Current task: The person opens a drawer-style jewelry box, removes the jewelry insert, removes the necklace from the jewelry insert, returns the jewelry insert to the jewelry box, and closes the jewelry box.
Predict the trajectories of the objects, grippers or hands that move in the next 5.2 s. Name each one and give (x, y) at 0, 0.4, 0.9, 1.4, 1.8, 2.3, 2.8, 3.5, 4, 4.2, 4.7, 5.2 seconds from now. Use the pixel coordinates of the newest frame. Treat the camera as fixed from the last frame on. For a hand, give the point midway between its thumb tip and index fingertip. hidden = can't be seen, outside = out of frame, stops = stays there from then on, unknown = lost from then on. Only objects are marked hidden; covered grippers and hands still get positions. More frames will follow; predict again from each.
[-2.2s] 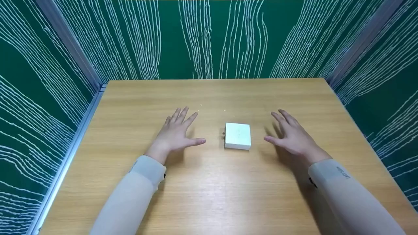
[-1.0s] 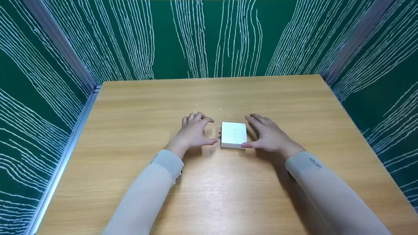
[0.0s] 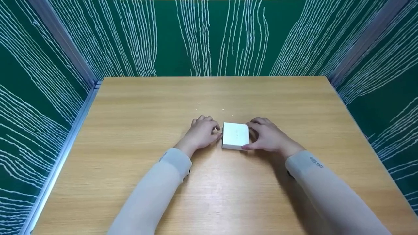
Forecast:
left hand: (229, 131) (230, 134) (229, 134) (227, 134) (226, 135) (225, 136) (224, 136) (223, 136) (223, 136) stops

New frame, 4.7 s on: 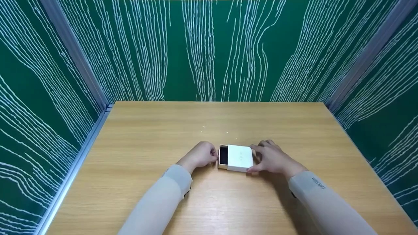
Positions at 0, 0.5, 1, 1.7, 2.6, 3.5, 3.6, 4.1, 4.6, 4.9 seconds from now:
left hand: (223, 158) (223, 158) (222, 158) (221, 158) (220, 158) (217, 157) stops

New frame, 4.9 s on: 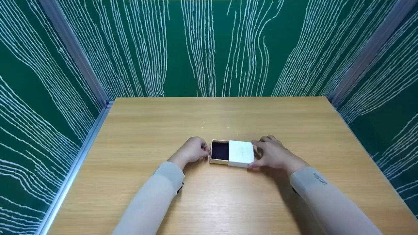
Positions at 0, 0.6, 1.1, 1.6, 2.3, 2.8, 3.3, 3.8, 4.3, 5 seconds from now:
left hand: (216, 153) (215, 152) (214, 152) (214, 153) (221, 146) (223, 150) (224, 151) (225, 152) (225, 150) (225, 148)

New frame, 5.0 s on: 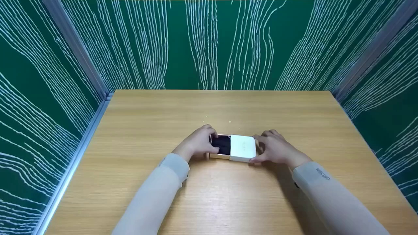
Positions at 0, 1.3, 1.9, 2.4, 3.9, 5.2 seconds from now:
thin silver necklace: (229, 140) (227, 141) (225, 140) (226, 138) (230, 137) (239, 143)
right hand: (259, 147) (259, 147) (259, 148) (258, 148) (259, 146) (250, 131)

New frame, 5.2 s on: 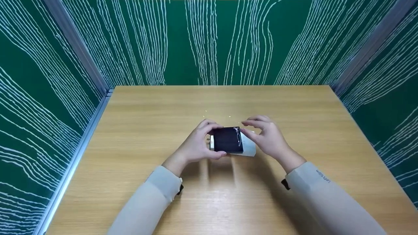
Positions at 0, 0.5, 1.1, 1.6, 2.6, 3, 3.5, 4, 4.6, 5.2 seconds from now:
black square jewelry insert: (228, 140) (228, 141) (228, 141) (227, 143) (222, 142) (219, 141) (216, 140) stops
thin silver necklace: (238, 136) (239, 139) (241, 138) (246, 140) (250, 140) (255, 139) (272, 135) (281, 137) (273, 139) (267, 141)
left hand: (233, 140) (234, 141) (234, 142) (233, 144) (228, 144) (224, 142) (221, 141) stops
right hand: (250, 125) (245, 129) (251, 128) (258, 130) (267, 131) (271, 131) (283, 126) (289, 127) (287, 128) (282, 133)

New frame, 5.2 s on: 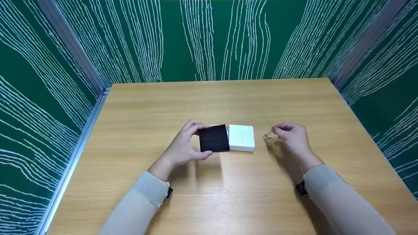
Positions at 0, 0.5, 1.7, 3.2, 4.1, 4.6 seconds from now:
left hand: (219, 139) (221, 140) (215, 136) (219, 132) (224, 134) (228, 135)
right hand: (281, 127) (277, 132) (270, 133) (258, 135) stops

